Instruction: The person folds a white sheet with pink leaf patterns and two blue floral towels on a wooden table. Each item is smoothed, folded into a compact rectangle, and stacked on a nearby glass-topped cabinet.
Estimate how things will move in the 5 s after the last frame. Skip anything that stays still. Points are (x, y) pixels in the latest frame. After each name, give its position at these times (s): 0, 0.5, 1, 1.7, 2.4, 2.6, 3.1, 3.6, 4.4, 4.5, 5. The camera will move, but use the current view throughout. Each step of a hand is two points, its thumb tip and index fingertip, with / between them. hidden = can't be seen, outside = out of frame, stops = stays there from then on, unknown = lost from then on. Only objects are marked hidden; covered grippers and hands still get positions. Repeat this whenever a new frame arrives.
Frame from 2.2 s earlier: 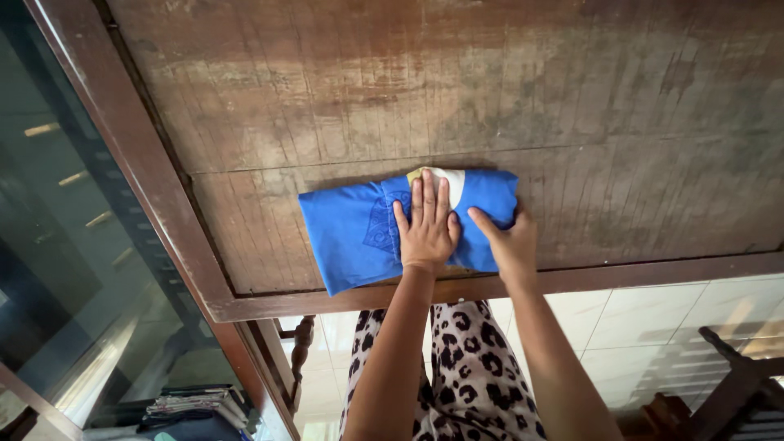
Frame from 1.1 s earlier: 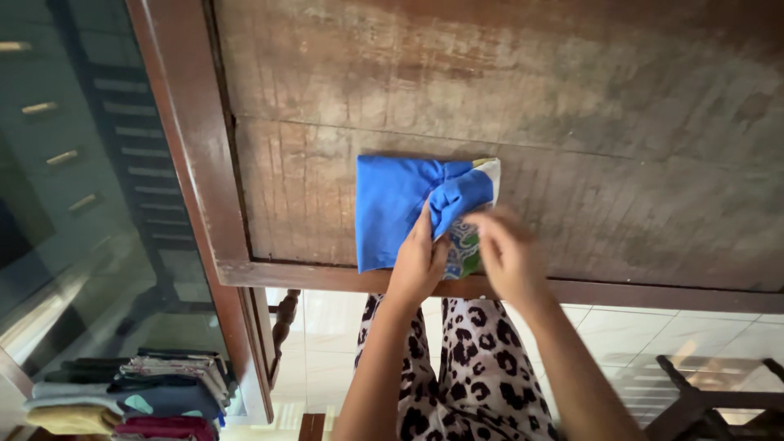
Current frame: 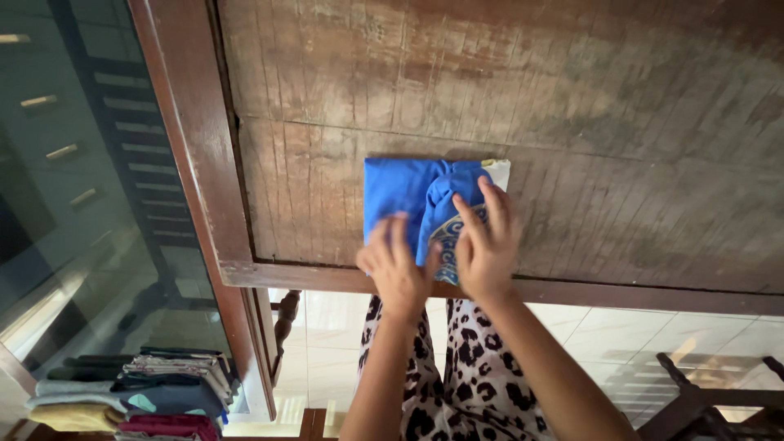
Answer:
blue floral towel: (431, 211) (428, 215) (409, 208) (370, 195) (362, 186) (361, 187) (360, 201) (416, 221) (440, 217) (435, 212) (428, 204)
left hand: (441, 240)/(398, 208) (433, 242)/(417, 229) (402, 254)/(391, 233) (403, 239)/(360, 212) (363, 201)/(342, 170) (347, 204)/(337, 176) (354, 240)/(341, 232) (400, 246)/(381, 225) (421, 209)/(403, 195) (408, 203)/(370, 192) (395, 197)/(369, 173)
right hand: (460, 224)/(458, 193) (462, 208)/(478, 170) (414, 172)/(423, 153) (390, 180)/(410, 149) (366, 187)/(351, 157) (370, 178)/(355, 149) (359, 195)/(351, 153) (431, 253)/(438, 200) (468, 215)/(462, 187) (464, 203)/(470, 179) (417, 212)/(422, 164)

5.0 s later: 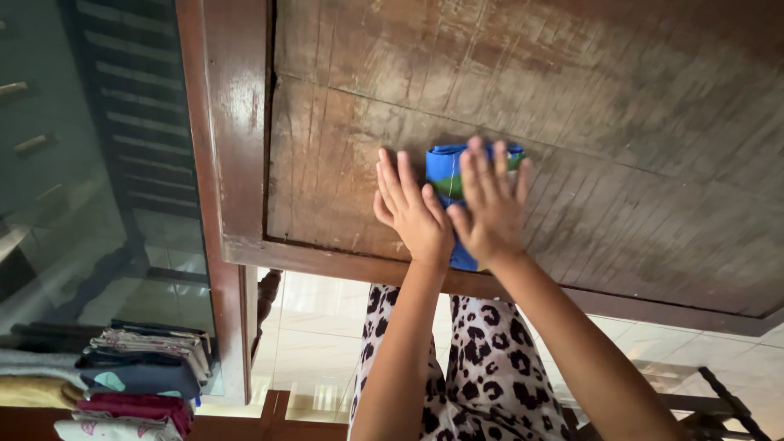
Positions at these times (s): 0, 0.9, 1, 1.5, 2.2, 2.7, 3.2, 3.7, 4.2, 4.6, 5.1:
blue floral towel: (463, 196) (468, 186) (465, 187) (460, 186) (474, 259) outside outside outside outside outside (120, 403)
left hand: (428, 184)/(402, 155) (464, 197)/(460, 158) (463, 202)/(459, 165) (446, 234)/(438, 204) (460, 299)/(447, 260) outside outside outside outside outside/(201, 437) (205, 385)/(142, 392)
right hand: (450, 203)/(463, 153) (464, 228)/(487, 189) (465, 226)/(484, 187) (467, 219)/(485, 185) (501, 271)/(496, 247) outside/(544, 363) outside outside outside (198, 439)/(189, 391) (178, 369)/(173, 335)

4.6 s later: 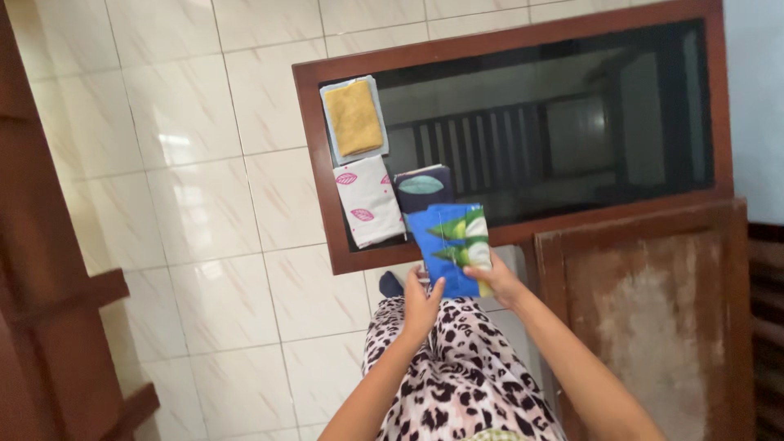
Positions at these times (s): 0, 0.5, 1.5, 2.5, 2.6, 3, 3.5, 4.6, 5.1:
blue floral towel: (452, 249) (425, 201) (421, 195) (429, 185) (420, 189) (417, 195) (424, 186) (424, 186) hidden
stack of folded cloths with navy leaf-print top: (424, 190) (424, 190) (424, 190) (422, 157) (410, 161) (410, 165) hidden hidden hidden
left hand: (442, 279)/(420, 264) (438, 248)/(422, 209) (425, 228)/(420, 204) (398, 214)/(352, 192) (401, 213)/(354, 191) (403, 213)/(355, 191) (386, 226)/(360, 199) (518, 310)/(529, 289) outside
right hand: (465, 269)/(468, 246) (434, 224)/(435, 209) (429, 206)/(431, 184) (435, 190)/(442, 184) (427, 196)/(435, 186) (429, 192)/(447, 182) (462, 207)/(462, 192) (593, 417)/(581, 379) outside

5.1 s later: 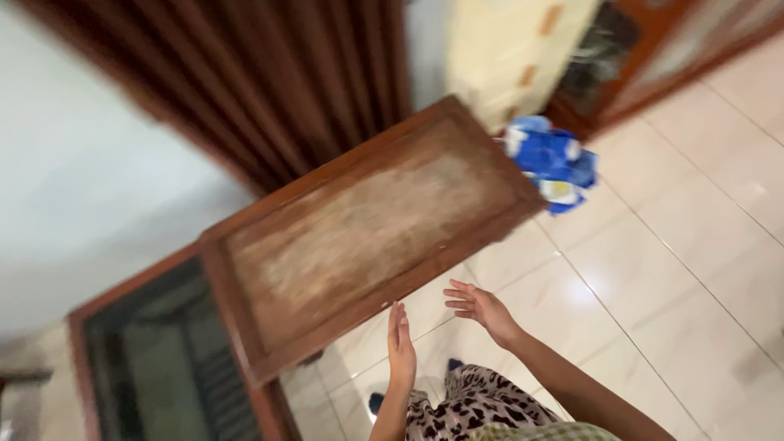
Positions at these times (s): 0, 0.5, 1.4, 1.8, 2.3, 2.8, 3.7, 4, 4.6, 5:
blue floral towel: (551, 165) (551, 165) (551, 165) (551, 165) (541, 174) (560, 137) (597, 58) (561, 65) (469, 158) (442, 162)
left hand: (403, 321)/(397, 305) (492, 260)/(493, 249) (520, 160)/(523, 165) (522, 168)/(523, 175) (519, 183)/(520, 187) (551, 179)/(548, 152) (511, 83)/(512, 85) (484, 65)/(485, 70) (475, 116)/(455, 109) (398, 209)/(394, 185)
right hand: (471, 284)/(451, 281) (574, 270)/(551, 263) (588, 189)/(575, 193) (571, 200)/(565, 203) (563, 213)/(572, 216) (570, 178)/(559, 181) (681, 16)/(685, 6) outside (475, 106)/(461, 92) (456, 72)/(439, 65)

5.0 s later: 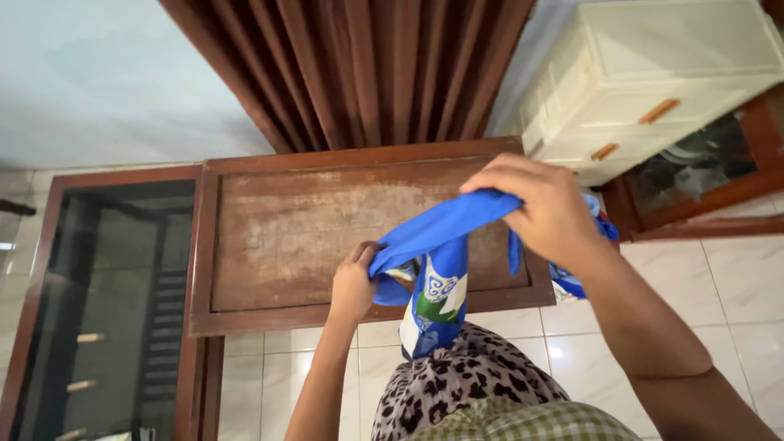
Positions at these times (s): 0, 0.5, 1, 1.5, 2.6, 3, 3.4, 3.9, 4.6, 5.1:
blue floral towel: (439, 257) (391, 200) (398, 149) (389, 164) (380, 249) (374, 206) (381, 210) stops
left hand: (374, 271)/(383, 245) (241, 228)/(244, 218) (192, 189)/(188, 177) (150, 196)/(151, 183) (179, 208)/(180, 215) (271, 172)/(262, 158) (373, 254)/(375, 246) (395, 245)/(399, 243) (410, 222)/(403, 222) (389, 218)/(382, 216)
right hand: (488, 201)/(470, 186) (555, 108)/(529, 99) (597, 85)/(578, 82) (611, 118)/(607, 114) (574, 172)/(576, 173) (485, 151)/(496, 137) (435, 280)/(435, 272) (402, 278)/(407, 270) (412, 284)/(417, 271) (403, 290)/(403, 282)

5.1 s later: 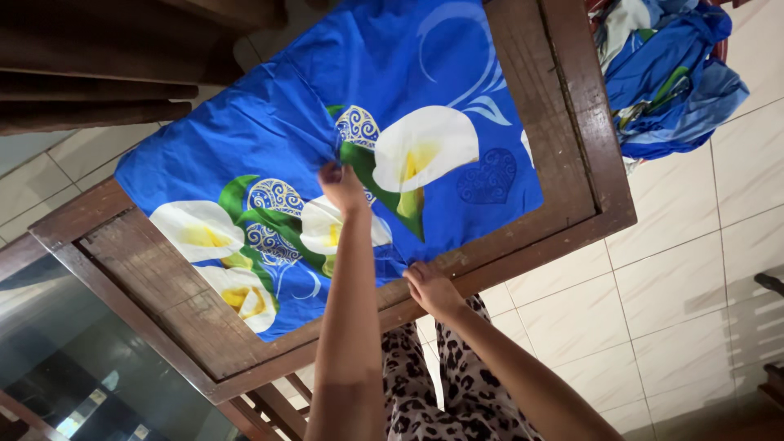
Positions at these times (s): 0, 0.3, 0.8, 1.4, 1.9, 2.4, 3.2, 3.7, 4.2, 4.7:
blue floral towel: (341, 172) (339, 166) (339, 162) (335, 171) (258, 154) (313, 149) (356, 170) (326, 186) (297, 205) (264, 233)
left hand: (348, 164)/(336, 161) (397, 219)/(381, 199) (323, 308)/(293, 319) (232, 329)/(233, 335) outside (200, 344)/(202, 342) (271, 327)/(267, 329) (285, 330)/(283, 334) (276, 348)/(274, 348) (272, 373)/(267, 376)
right hand: (410, 282)/(406, 275) (502, 234)/(509, 220) (551, 202)/(552, 203) (574, 189)/(572, 183) outside (561, 189)/(567, 180) (468, 211)/(470, 193) (257, 259)/(249, 256) (207, 245)/(203, 243) (130, 177)/(134, 173)

